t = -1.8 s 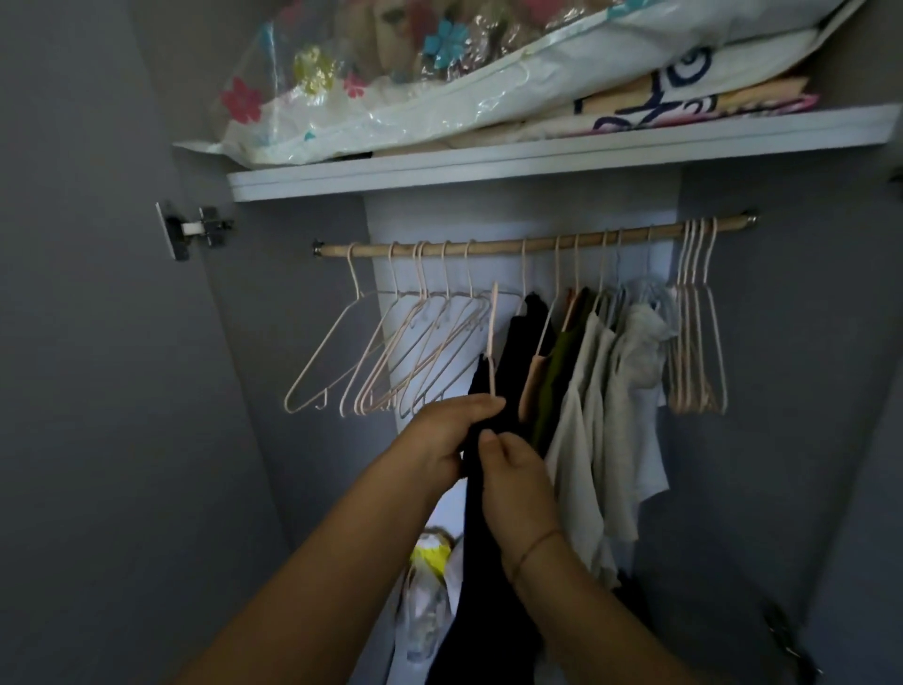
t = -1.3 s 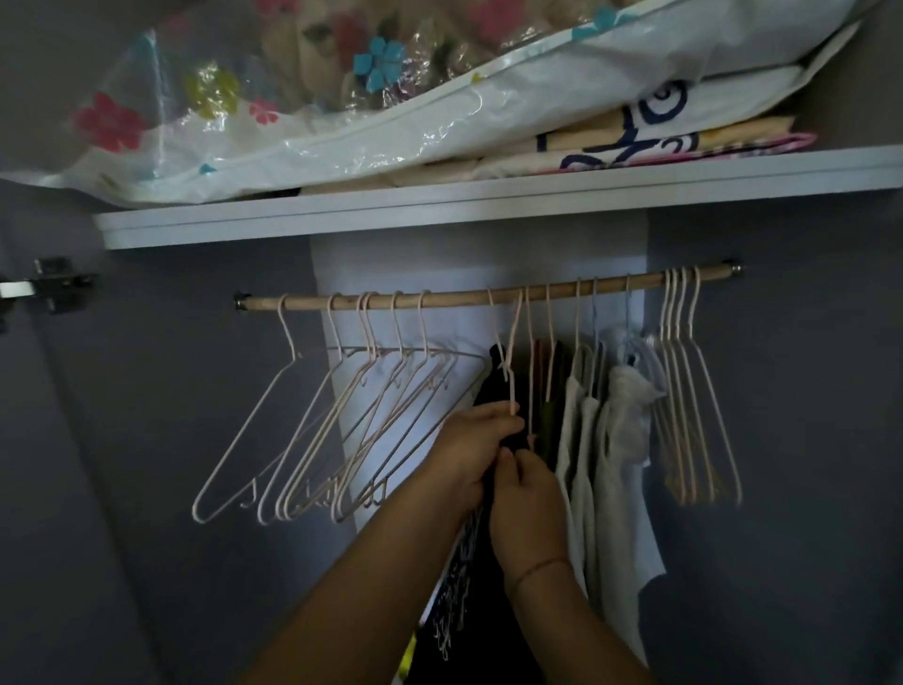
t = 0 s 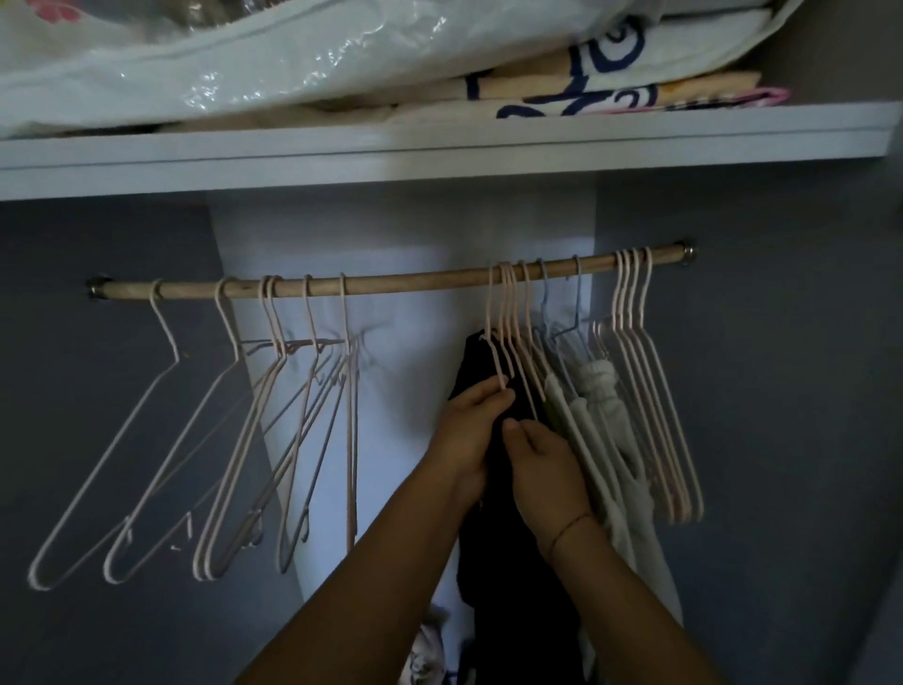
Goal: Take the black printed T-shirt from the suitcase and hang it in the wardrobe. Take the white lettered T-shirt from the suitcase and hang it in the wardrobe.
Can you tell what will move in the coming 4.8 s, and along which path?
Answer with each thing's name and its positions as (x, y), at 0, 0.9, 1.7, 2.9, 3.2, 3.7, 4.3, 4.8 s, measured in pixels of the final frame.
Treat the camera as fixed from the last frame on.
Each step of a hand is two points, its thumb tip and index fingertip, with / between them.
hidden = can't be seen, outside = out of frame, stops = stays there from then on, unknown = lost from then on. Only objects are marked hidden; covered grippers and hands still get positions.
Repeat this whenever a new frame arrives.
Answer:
black printed T-shirt: (511, 558) outside stops
pale pink hanger: (497, 360) (451, 368) stops
left hand: (515, 393)/(515, 378) (333, 596)/(334, 560) unknown
right hand: (507, 418)/(488, 440) (370, 577)/(420, 528) unknown

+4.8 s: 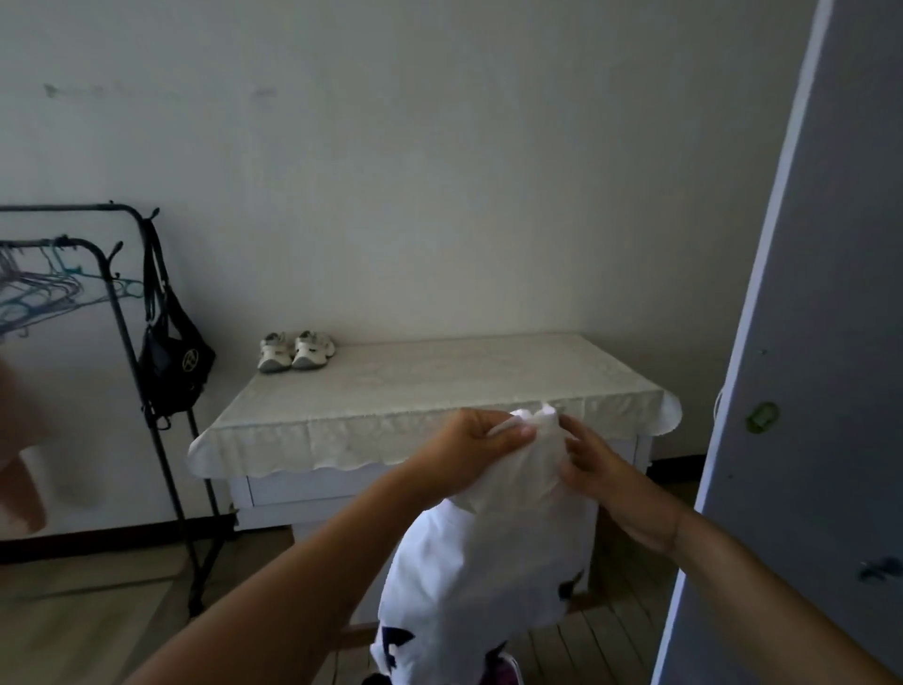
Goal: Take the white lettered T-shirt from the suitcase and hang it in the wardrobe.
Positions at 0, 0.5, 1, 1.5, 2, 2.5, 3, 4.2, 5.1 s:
white lettered T-shirt: (487, 558) (631, 552) (758, 486) (849, 483) outside outside outside outside outside
left hand: (532, 429)/(519, 455) (588, 437)/(572, 449) (610, 385)/(592, 398) (813, 327)/(806, 354) outside outside outside outside outside
right hand: (554, 461)/(547, 417) (626, 445)/(602, 426) (788, 379)/(771, 382) outside outside outside outside outside outside

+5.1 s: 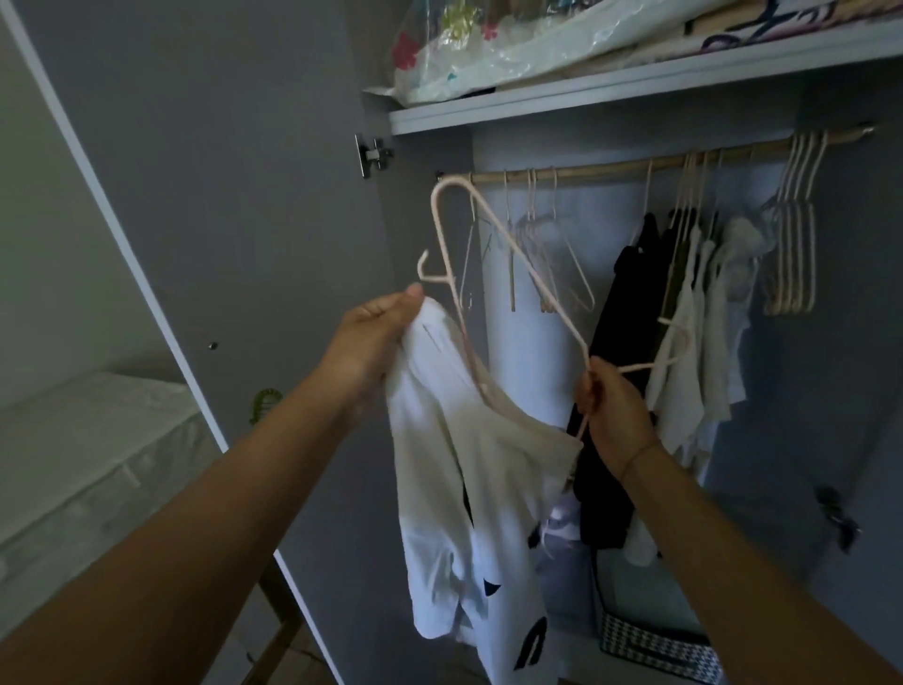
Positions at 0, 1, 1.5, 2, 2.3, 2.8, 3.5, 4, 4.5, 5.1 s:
white lettered T-shirt: (473, 494) (512, 481) (521, 523) (542, 506) (514, 480) (572, 472) (606, 440) (627, 429) (637, 370) (630, 329)
pale pink hanger: (525, 360) (566, 391) (528, 392) (531, 352) (509, 343) (543, 340) (595, 315) (641, 299) (623, 248) (625, 204)
left hand: (421, 287)/(437, 314) (377, 321)/(389, 334) (455, 351)/(454, 380) (448, 360)/(446, 379) (430, 346)/(432, 364) (542, 343)/(555, 370) (611, 335)/(627, 332) (655, 321)/(662, 317) (639, 262)/(640, 261) (631, 222)/(645, 219)
right hand: (589, 359)/(597, 392) (600, 367)/(615, 407) (526, 369)/(548, 402) (555, 353)/(560, 359) (616, 359)/(635, 391) (602, 389)/(605, 402) (611, 365)/(600, 385) (646, 331)/(626, 337) (635, 284)/(628, 296) (637, 240)/(628, 247)

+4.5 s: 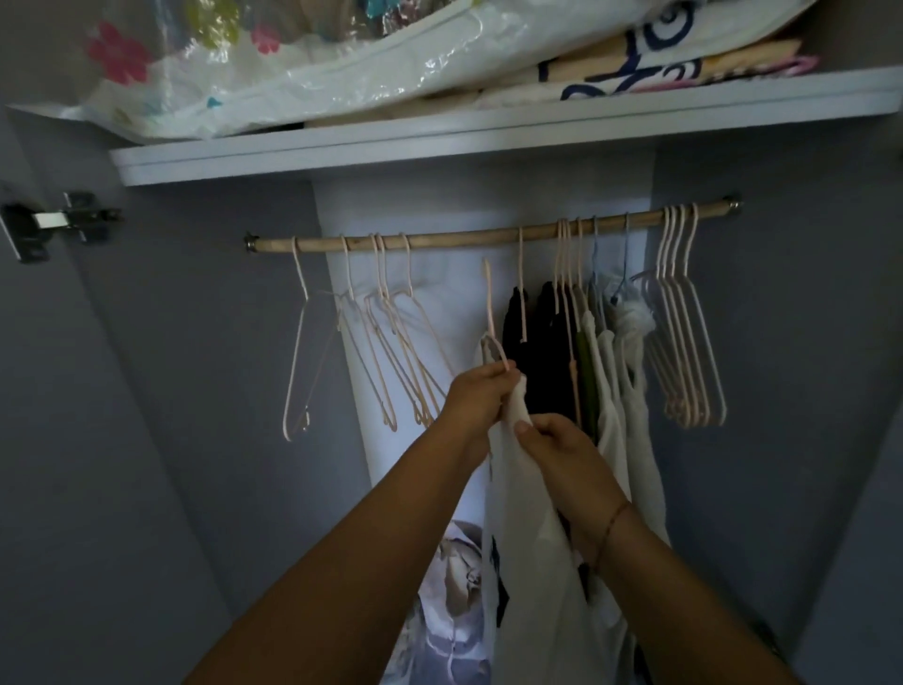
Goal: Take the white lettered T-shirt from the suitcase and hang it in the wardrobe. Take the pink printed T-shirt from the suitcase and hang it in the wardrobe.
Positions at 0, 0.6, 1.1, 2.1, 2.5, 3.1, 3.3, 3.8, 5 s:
white lettered T-shirt: (533, 558) (515, 480) (516, 512) outside stops
pale pink hanger: (495, 353) (491, 291) (494, 309) hidden hidden hidden hidden hidden hidden
left hand: (518, 373)/(520, 366) (503, 309)/(520, 306) (482, 336)/(478, 323) unknown
right hand: (516, 417)/(509, 433) (512, 337)/(503, 346) (487, 356)/(504, 333) unknown

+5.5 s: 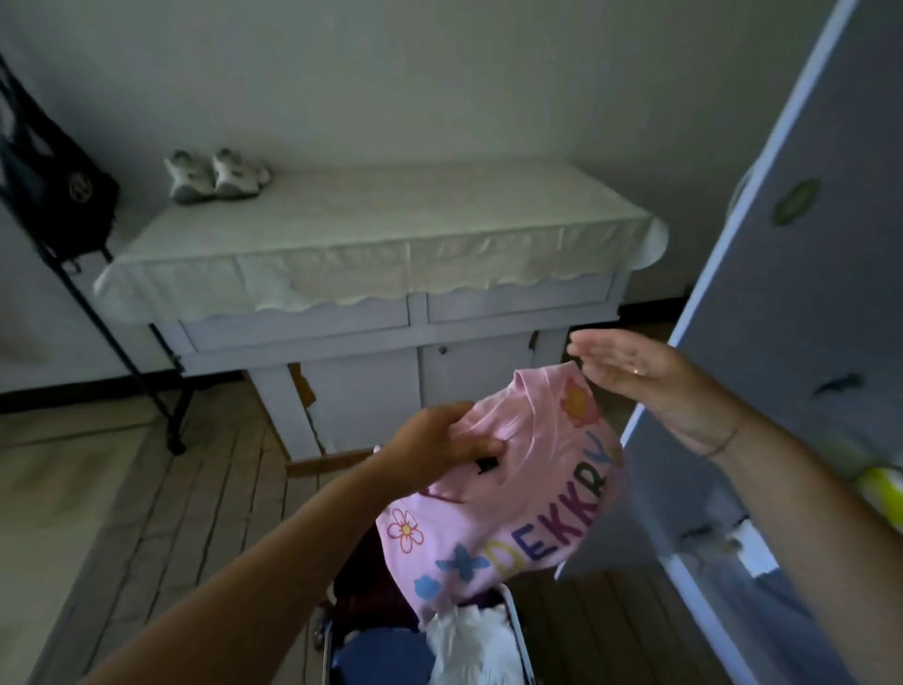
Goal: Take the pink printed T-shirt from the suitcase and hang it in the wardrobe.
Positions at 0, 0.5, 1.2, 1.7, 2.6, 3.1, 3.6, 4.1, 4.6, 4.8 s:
pink printed T-shirt: (505, 494) (677, 484) outside outside outside outside outside outside outside outside
left hand: (509, 449)/(492, 435) (687, 429)/(642, 345) outside outside outside outside outside outside outside outside
right hand: (576, 368)/(566, 339) (803, 294)/(796, 308) outside outside outside outside outside outside outside outside

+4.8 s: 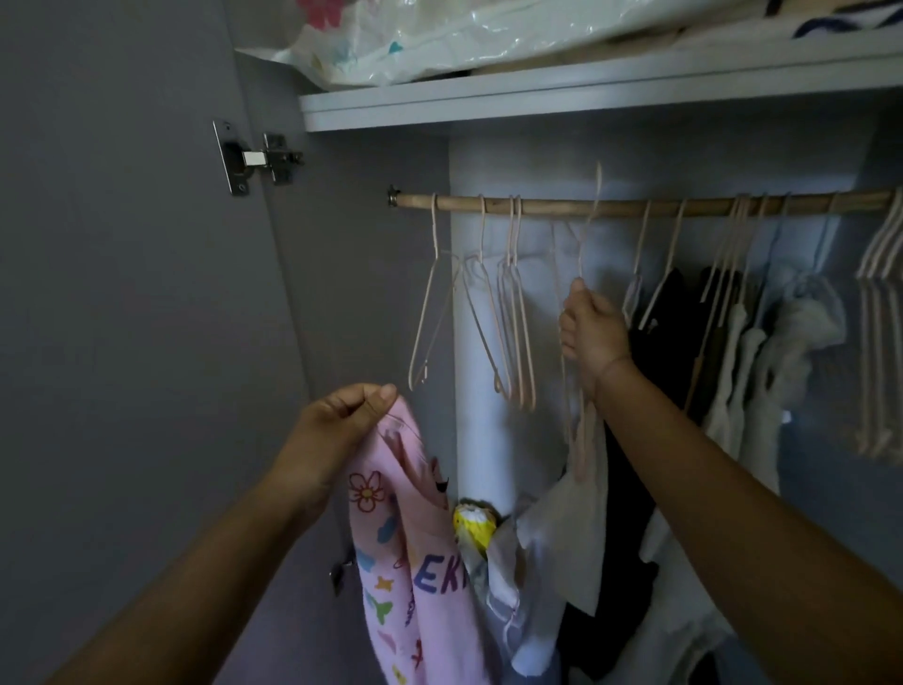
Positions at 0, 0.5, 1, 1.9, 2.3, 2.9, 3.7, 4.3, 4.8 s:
pink printed T-shirt: (409, 558) outside hidden hidden hidden hidden hidden hidden hidden
pale pink hanger: (576, 332) (657, 607) outside outside outside outside hidden outside outside
left hand: (393, 389)/(403, 413) (355, 511)/(368, 541) outside unknown
right hand: (573, 285)/(571, 308) (638, 458)/(650, 529) outside outside outside outside unknown

